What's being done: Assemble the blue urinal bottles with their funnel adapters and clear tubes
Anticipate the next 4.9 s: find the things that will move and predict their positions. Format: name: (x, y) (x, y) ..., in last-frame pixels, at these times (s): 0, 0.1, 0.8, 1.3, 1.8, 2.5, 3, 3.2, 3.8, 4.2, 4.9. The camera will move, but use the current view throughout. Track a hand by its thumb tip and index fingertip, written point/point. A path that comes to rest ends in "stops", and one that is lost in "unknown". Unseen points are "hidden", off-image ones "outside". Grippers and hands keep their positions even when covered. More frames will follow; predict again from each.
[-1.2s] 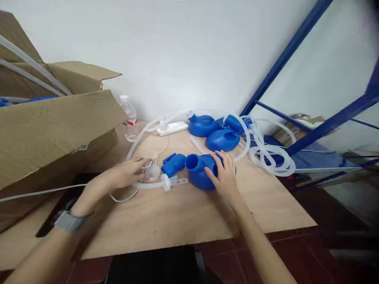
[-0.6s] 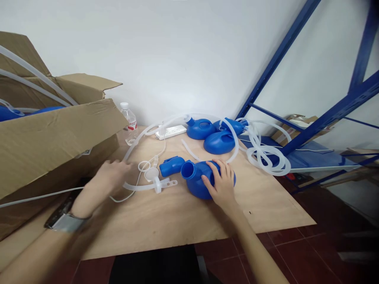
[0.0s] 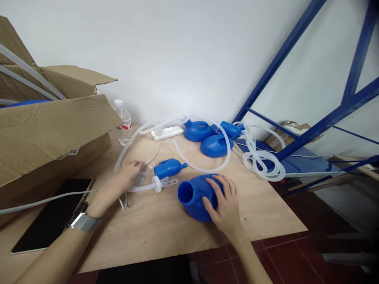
blue urinal bottle: (201, 198) (206, 202) (234, 189) (217, 184) (204, 183) (203, 183) (204, 184) (203, 184) (200, 184) (199, 186) (201, 188)
white plastic ring: hidden hidden hidden hidden (181, 173) (185, 174) (188, 176) (187, 177) (185, 178) (179, 178) (179, 178)
right hand: (206, 194)/(207, 180) (210, 199)/(210, 184) (238, 181)/(243, 174) (219, 176)/(222, 168) (203, 175)/(205, 167) (201, 177)/(203, 168) (199, 177)/(201, 168) (199, 177)/(200, 168) (197, 176)/(199, 167) (195, 180)/(199, 169) (193, 189)/(194, 172)

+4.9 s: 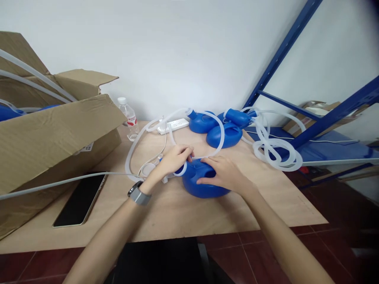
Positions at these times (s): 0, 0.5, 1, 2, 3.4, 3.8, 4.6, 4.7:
blue urinal bottle: (204, 178) (205, 182) (206, 181) (213, 169) (211, 161) stops
white plastic ring: (181, 169) (177, 174) (177, 174) (187, 147) stops
left hand: (194, 148)/(193, 159) (193, 151)/(192, 166) (191, 150)/(187, 165) (162, 175)/(164, 162) (162, 167)/(164, 155) (160, 178)/(164, 160) (161, 177)/(166, 158) (161, 177)/(165, 156)
right hand: (196, 179)/(198, 163) (199, 189)/(193, 165) (197, 190)/(192, 165) (205, 167)/(203, 152) (164, 182)/(164, 157) (162, 174)/(166, 169) (160, 177)/(158, 175) (161, 175)/(157, 171)

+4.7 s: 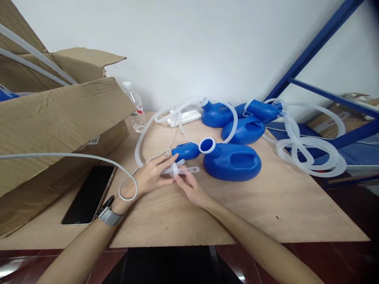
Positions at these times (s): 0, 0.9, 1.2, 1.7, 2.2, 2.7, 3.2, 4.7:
blue funnel adapter with handle: (186, 151) (186, 151) (186, 151) (186, 151) (186, 151) (183, 151) (183, 156) (199, 155)
translucent white lid with tether: hidden (183, 165) (181, 165) (185, 160) (174, 165) (165, 161) (163, 156) (177, 152)
left hand: (175, 176)/(180, 154) (178, 178)/(182, 156) (172, 175)/(178, 153) (166, 175)/(173, 148) (176, 173)/(179, 155) (168, 165)/(164, 151) (168, 163)/(166, 144) (181, 158)/(175, 139)
right hand: (175, 175)/(170, 169) (173, 178)/(174, 179) (176, 175)/(175, 173) (183, 168)/(177, 169) (182, 169)/(180, 166) (186, 165)/(192, 144) (184, 165)/(192, 151) (209, 151)/(202, 142)

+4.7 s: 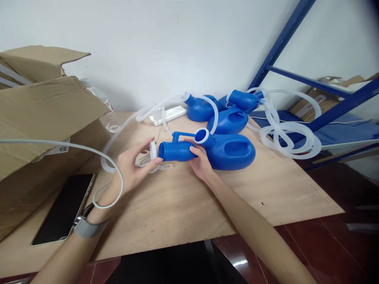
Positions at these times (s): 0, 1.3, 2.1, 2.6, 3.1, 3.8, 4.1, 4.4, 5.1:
translucent white lid with tether: (153, 151) (157, 157) (162, 143) (161, 148) (159, 154) (159, 152) (159, 153) (160, 151) (162, 147)
left hand: (160, 157)/(153, 138) (161, 167)/(161, 148) (157, 171)/(156, 150) (149, 165)/(152, 145) (150, 163)/(154, 142) (162, 167)/(151, 162) (162, 173)/(151, 166) (161, 174)/(153, 168) (162, 176)/(164, 162)
right hand: (189, 147)/(183, 138) (177, 159)/(178, 147) (180, 150)/(181, 139) (179, 149)/(182, 141) (180, 150)/(177, 144) (181, 148)/(178, 143) (181, 148)/(178, 143) (182, 147)/(179, 143) (184, 144)/(181, 144)

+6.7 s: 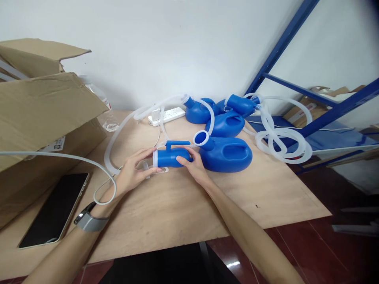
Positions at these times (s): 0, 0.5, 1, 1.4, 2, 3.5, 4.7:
blue funnel adapter with handle: (174, 158) (168, 164) (166, 163) (165, 166) (166, 166) (165, 169) (173, 175)
translucent white lid with tether: (156, 159) (150, 171) (149, 172) (148, 174) (149, 174) (149, 176) (161, 184)
left hand: (162, 169)/(159, 150) (155, 152)/(152, 162) (156, 155)/(152, 166) (157, 156)/(153, 166) (159, 157)/(153, 166) (159, 157)/(156, 161) (167, 170)/(168, 170)
right hand: (176, 156)/(176, 148) (171, 164)/(170, 154) (170, 165)/(171, 152) (169, 167)/(170, 156) (169, 167)/(168, 157) (169, 166)/(166, 158) (167, 171)/(165, 169)

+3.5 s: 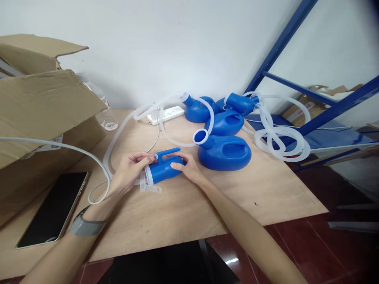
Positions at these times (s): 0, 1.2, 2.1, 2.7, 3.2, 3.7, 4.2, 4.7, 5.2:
blue funnel adapter with handle: (165, 168) (172, 174) (172, 175) (172, 175) (174, 168) (178, 154) (173, 153) (167, 162) (169, 157)
clear tube with connector cap: (134, 114) (134, 114) (134, 114) (134, 114) (134, 114) (134, 114) (135, 114) (147, 110) (153, 110)
translucent white lid with tether: (149, 175) (160, 183) (160, 186) (160, 184) (163, 177) (163, 154) (159, 151) (151, 166) (152, 162)
left hand: (159, 156)/(156, 159) (166, 168)/(167, 169) (166, 171)/(168, 172) (167, 170)/(168, 173) (171, 168)/(170, 162) (158, 173)/(149, 155) (151, 183)/(154, 161) (149, 146)/(149, 133) (198, 136)/(192, 131)
right hand: (168, 165)/(166, 157) (167, 170)/(165, 168) (169, 171)/(174, 178) (170, 169)/(173, 175) (173, 160)/(169, 164) (174, 155)/(173, 143) (166, 162)/(175, 143) (166, 161)/(176, 142) (215, 155)/(210, 152)

